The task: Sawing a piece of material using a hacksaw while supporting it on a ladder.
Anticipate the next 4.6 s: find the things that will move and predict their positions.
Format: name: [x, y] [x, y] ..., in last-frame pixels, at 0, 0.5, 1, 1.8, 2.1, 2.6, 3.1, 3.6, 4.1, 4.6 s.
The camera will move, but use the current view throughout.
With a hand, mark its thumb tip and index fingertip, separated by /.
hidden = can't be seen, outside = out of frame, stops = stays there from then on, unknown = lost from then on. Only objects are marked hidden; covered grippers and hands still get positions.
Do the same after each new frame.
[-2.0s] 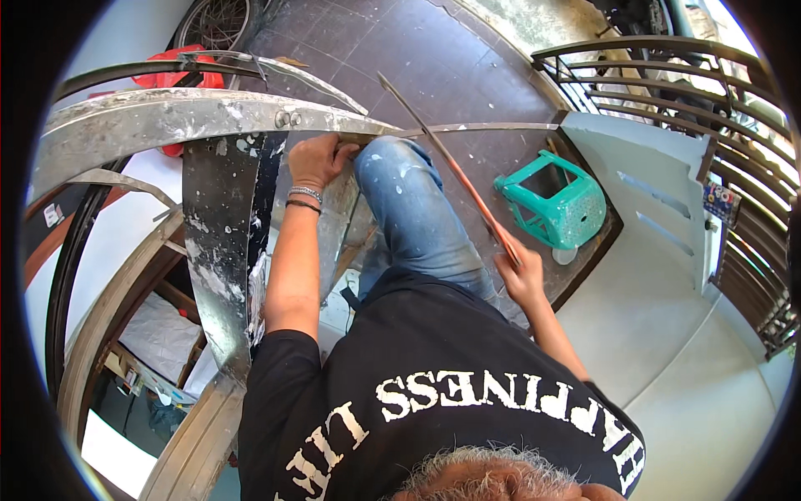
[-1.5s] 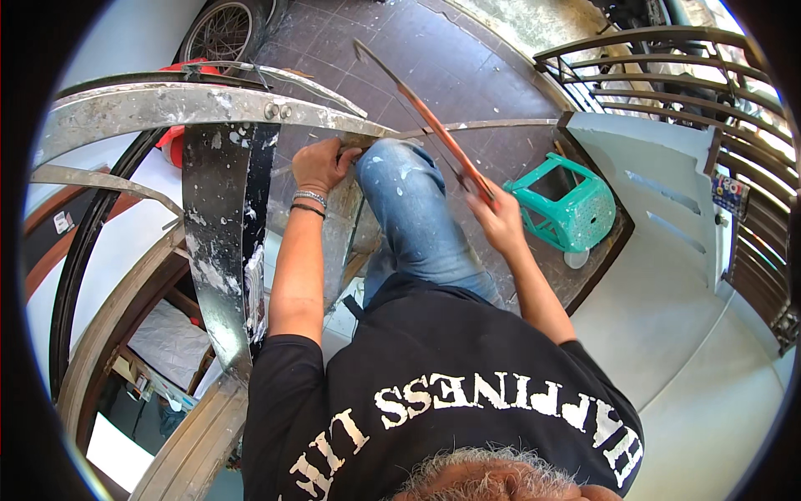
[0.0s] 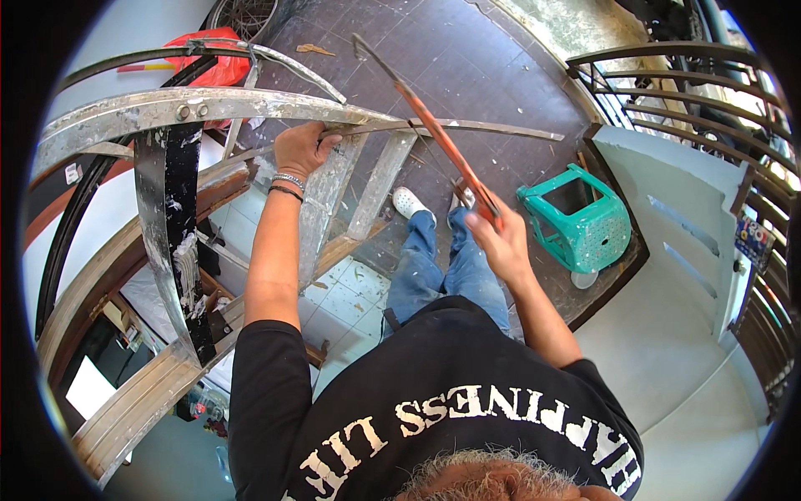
orange-handled hacksaw: [432, 132] [425, 116] [544, 170] [537, 195] [531, 207] [532, 207] [549, 204] [645, 271] [700, 363] [736, 306]
thin wooden strip: [494, 128] [497, 127] [501, 126] [501, 126] [501, 126] [495, 130] [570, 93] [625, 113] [645, 147] [697, 154]
left hand: [342, 132]/[323, 130] [344, 133]/[326, 130] [331, 138]/[308, 111] [483, 142]/[472, 136] [473, 125]/[460, 119] [482, 119]/[467, 113] [537, 91]/[528, 58] [584, 58]/[580, 21] [616, 74]/[611, 34] [651, 85]/[644, 39]
right hand: [467, 218]/[468, 183] [461, 185]/[462, 157] [540, 218]/[541, 211] [532, 229]/[538, 216] [532, 241]/[537, 224] [533, 239]/[541, 225] [533, 228]/[540, 212] [600, 282]/[601, 266] [676, 336]/[686, 344] [719, 285]/[730, 284]

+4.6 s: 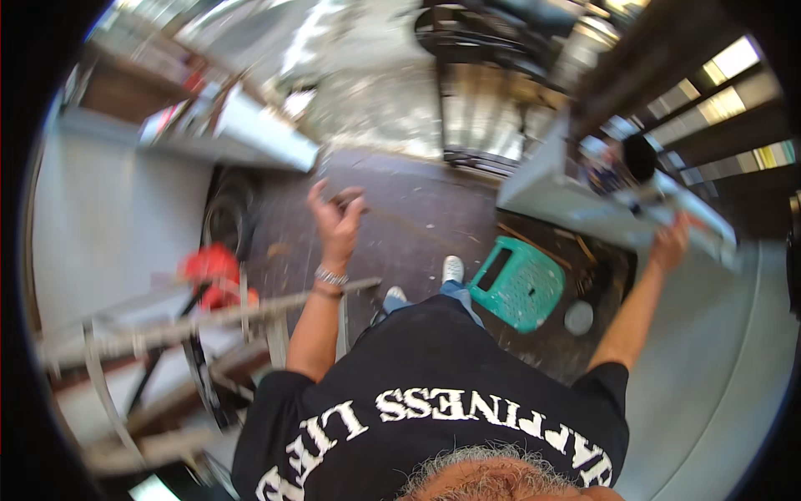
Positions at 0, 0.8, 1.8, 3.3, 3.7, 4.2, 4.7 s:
orange-handled hacksaw: [692, 223] [679, 200] [676, 215] stops
thin wooden strip: [388, 218] [321, 266] [356, 263] [333, 297] [324, 289] [279, 308] [307, 292]
machete with black handle: [653, 200] [653, 200] [656, 196] [305, 316] [302, 306] [408, 207] [281, 317]
left hand: [355, 200]/[327, 180] [318, 249]/[300, 240] [364, 261]/[369, 254] [342, 292]/[345, 292] [338, 285]/[339, 285] [294, 304]/[308, 296] [321, 288]/[323, 287]
right hand: [666, 222]/[678, 207] [657, 191]/[670, 182] [647, 185]/[644, 181] [368, 285]/[366, 276] [359, 271]/[359, 263] [440, 233]/[452, 230] [345, 279]/[348, 270]

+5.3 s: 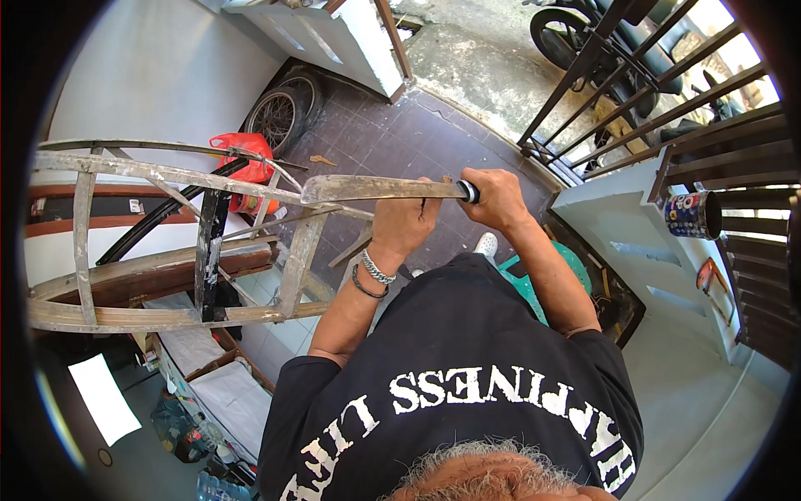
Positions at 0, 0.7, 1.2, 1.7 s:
thin wooden strip: [444, 182] [430, 186] [441, 220] hidden
machete with black handle: [390, 188] [612, 271] [679, 272] [697, 272]
left hand: [443, 187]/[432, 192] [424, 160]/[433, 182] [457, 155]/[452, 182] [389, 208]/[394, 236]
right hand: [462, 192]/[471, 187] [571, 291]/[582, 291] [648, 291]/[655, 295] [692, 253]/[701, 261]

